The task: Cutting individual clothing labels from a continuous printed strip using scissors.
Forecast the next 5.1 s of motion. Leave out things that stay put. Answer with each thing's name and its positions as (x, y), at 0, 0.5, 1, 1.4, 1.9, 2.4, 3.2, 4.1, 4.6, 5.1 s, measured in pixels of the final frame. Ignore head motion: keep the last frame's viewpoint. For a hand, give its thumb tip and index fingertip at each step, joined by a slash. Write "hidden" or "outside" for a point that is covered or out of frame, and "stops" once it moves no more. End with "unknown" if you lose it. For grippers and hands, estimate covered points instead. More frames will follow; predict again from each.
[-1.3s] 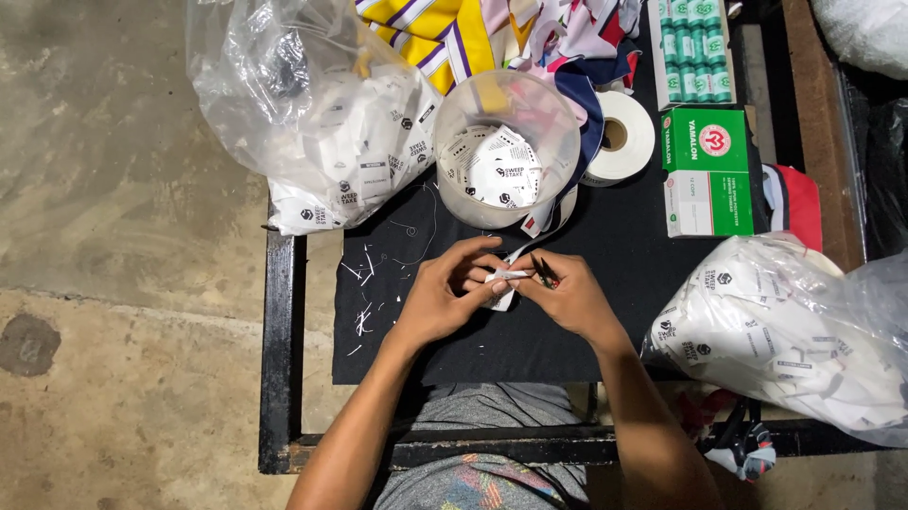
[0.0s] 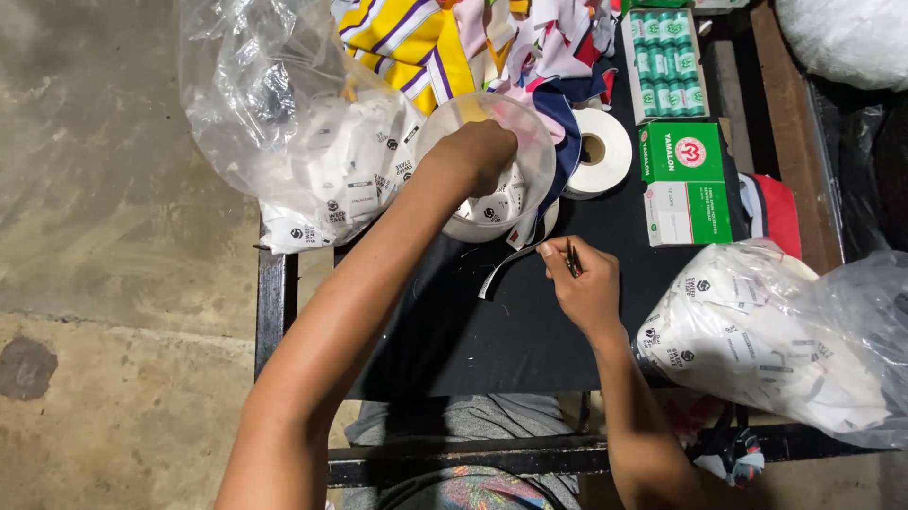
small black thread snips: (572, 261) (567, 259) (601, 239) (599, 234) (607, 234) (574, 252) (547, 268) (545, 266) (543, 276) (551, 269)
white printed label strip: (514, 256) (511, 256) (510, 257) (505, 270) (503, 285) (510, 302) (501, 295) (500, 300) (501, 268) (506, 271)
left hand: (480, 176)/(498, 167) (469, 169)/(487, 156) (484, 282)/(475, 271) (490, 320)/(491, 306) (494, 358)/(479, 352) (498, 316)/(496, 305) (497, 298)/(483, 257) (498, 298)/(501, 271) stops
right hand: (544, 247)/(539, 257) (542, 244)/(534, 256) (589, 221)/(564, 226) (593, 210)/(570, 203) (599, 211)/(580, 198) (547, 237)/(539, 252) (513, 278)/(527, 262) (514, 274)/(518, 263) (533, 270)/(517, 273) (533, 279)/(530, 273)

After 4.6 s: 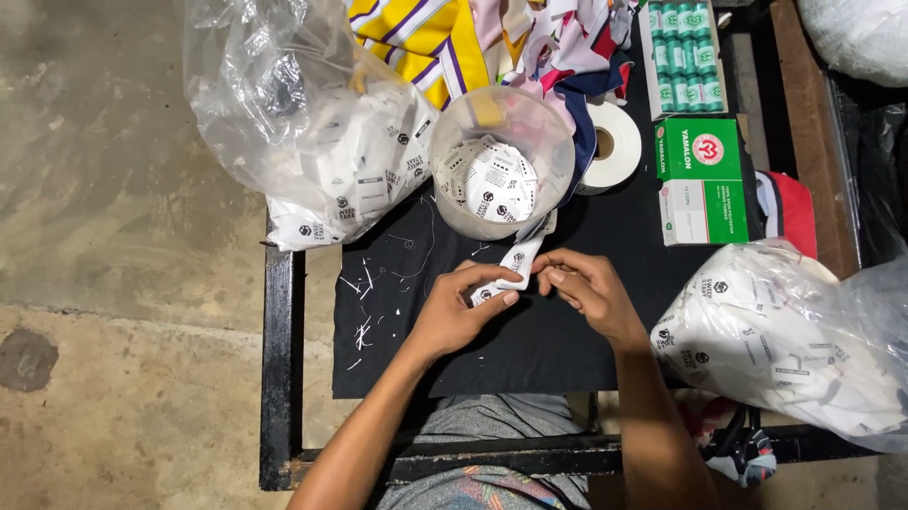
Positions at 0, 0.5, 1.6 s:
small black thread snips: (559, 278) (567, 270) (545, 293)
white printed label strip: (516, 269) (520, 272) (501, 292)
right hand: (549, 272)/(531, 274) (548, 281)/(544, 274) (543, 299)/(523, 287)

